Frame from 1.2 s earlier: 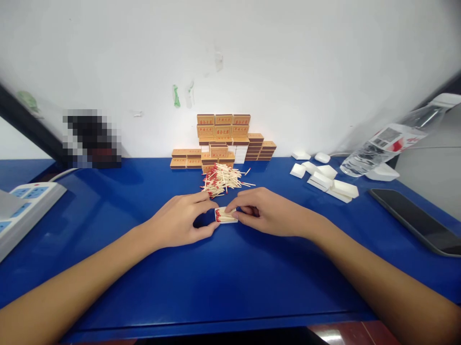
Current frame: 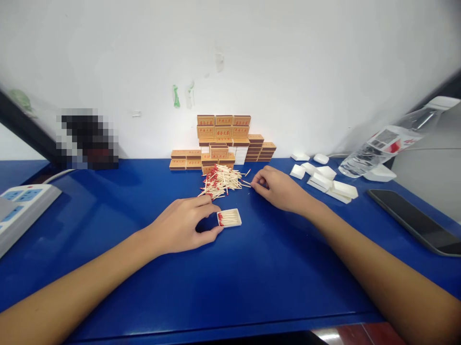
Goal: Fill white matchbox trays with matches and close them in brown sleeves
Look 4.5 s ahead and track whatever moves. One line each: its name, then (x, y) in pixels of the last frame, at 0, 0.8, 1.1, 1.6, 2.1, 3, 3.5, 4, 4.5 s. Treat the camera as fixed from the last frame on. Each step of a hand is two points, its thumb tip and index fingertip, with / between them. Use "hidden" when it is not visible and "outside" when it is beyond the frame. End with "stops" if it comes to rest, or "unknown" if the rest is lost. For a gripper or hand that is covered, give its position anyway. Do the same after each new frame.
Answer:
red-tipped match: (247, 183) (245, 194) (236, 212) (235, 217) (231, 216) hidden hidden hidden hidden
red-tipped match: hidden (226, 205) (226, 205) (226, 205) (226, 205) (226, 205) (224, 206) (225, 215) (226, 216)
right hand: (255, 185)/(254, 189) (251, 192)/(255, 198) (245, 208)/(252, 215) (258, 213)/(251, 222) (242, 217)/(245, 222) (236, 218)/(238, 223) (236, 205)/(237, 209) (236, 215)/(238, 219) (235, 217)/(239, 222)

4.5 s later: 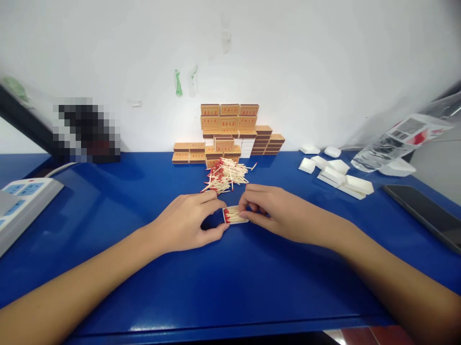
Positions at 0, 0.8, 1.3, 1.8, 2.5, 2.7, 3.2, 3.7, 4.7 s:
red-tipped match: hidden hidden (248, 187) (234, 209) hidden hidden hidden hidden hidden
red-tipped match: (254, 167) (254, 167) (254, 167) (254, 167) (254, 167) (254, 167) (254, 167) (253, 167) (233, 206)
right hand: (242, 213)/(246, 218) (240, 215)/(245, 220) (253, 189)/(259, 191) (241, 206)/(245, 210) (241, 182)/(234, 185) (241, 190)/(238, 192) (261, 171)/(258, 172) (258, 165)/(263, 171) (237, 206)/(242, 210)

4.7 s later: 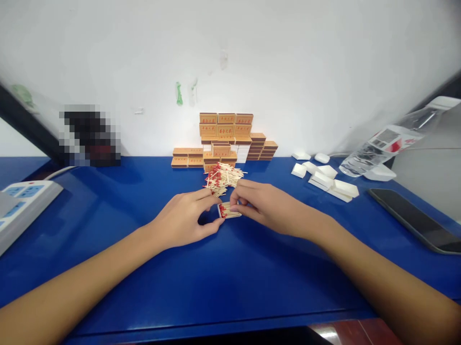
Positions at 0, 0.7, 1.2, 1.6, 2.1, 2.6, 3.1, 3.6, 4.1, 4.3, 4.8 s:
small bunch of red-tipped matches: hidden hidden hidden hidden (235, 170) (235, 171) (244, 173) (232, 200) (229, 210) stops
right hand: (233, 208)/(238, 212) (230, 214)/(235, 216) (248, 172)/(246, 174) (249, 175)/(247, 177) (237, 172)/(238, 172) (238, 173)/(240, 175) (249, 174)/(250, 177) (239, 203)/(239, 208) (234, 208)/(233, 214) (234, 208)/(232, 211) (238, 210)/(240, 215)

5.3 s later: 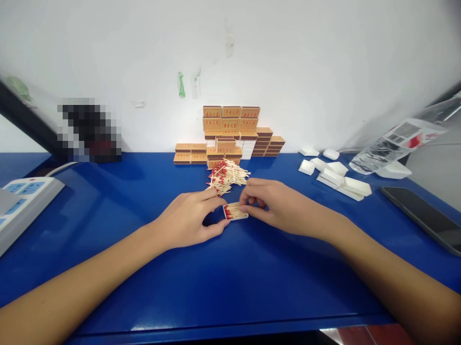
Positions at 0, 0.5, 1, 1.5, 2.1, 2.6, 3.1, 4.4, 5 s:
red-tipped match: hidden hidden hidden hidden hidden hidden (239, 175) (234, 208) hidden
right hand: (242, 207)/(245, 211) (243, 208)/(244, 213) (242, 211)/(240, 216) (240, 210)/(241, 215) (237, 212)/(241, 216) (252, 174)/(251, 175) (245, 177)/(246, 179) (244, 207)/(245, 210) (254, 180)/(255, 183)

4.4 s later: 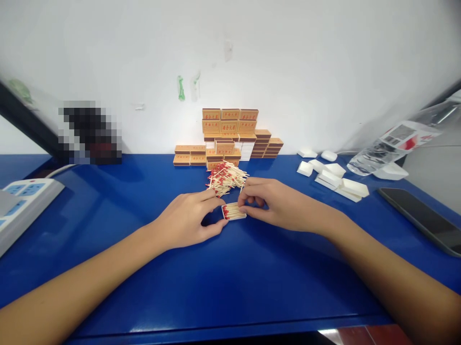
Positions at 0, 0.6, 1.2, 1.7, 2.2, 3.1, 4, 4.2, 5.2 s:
red-tipped match: hidden (240, 191) (240, 190) (252, 180) (233, 211) hidden hidden hidden hidden
red-tipped match: hidden hidden hidden hidden hidden (238, 182) (238, 210) (234, 211) (233, 209)
right hand: (243, 207)/(244, 210) (252, 180)/(253, 184) (242, 192)/(248, 197) (261, 186)/(260, 189) (242, 210)/(243, 215) (246, 188)/(246, 190) (251, 212)/(253, 213) (247, 216)/(249, 218) (239, 207)/(243, 210)

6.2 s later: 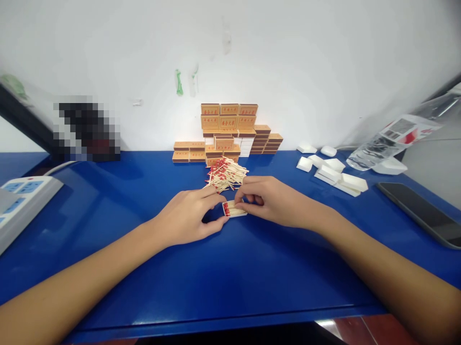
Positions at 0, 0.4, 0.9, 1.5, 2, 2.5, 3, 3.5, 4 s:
white matchbox tray: (235, 208) (234, 209) (233, 209) (235, 208) (235, 209) (247, 194) (248, 183) (246, 176) (247, 174)
brown matchbox sleeve: (262, 127) (262, 127) (262, 127) (263, 126) (225, 188) (221, 187) (222, 187) (223, 180) (224, 178)
left hand: (225, 216)/(225, 206) (225, 216)/(225, 205) (224, 217)/(225, 206) (226, 215)/(229, 198) (224, 200)/(224, 178) (219, 198)/(216, 177) (222, 198)/(218, 178) (222, 193)/(216, 172) (222, 191)/(217, 173)
right hand: (239, 204)/(240, 208) (241, 207)/(236, 210) (273, 127)/(278, 135) (267, 125)/(279, 126) (232, 186)/(243, 198) (252, 204)/(248, 191) (256, 194)/(249, 179) (250, 183)/(246, 172) (249, 180)/(246, 171)

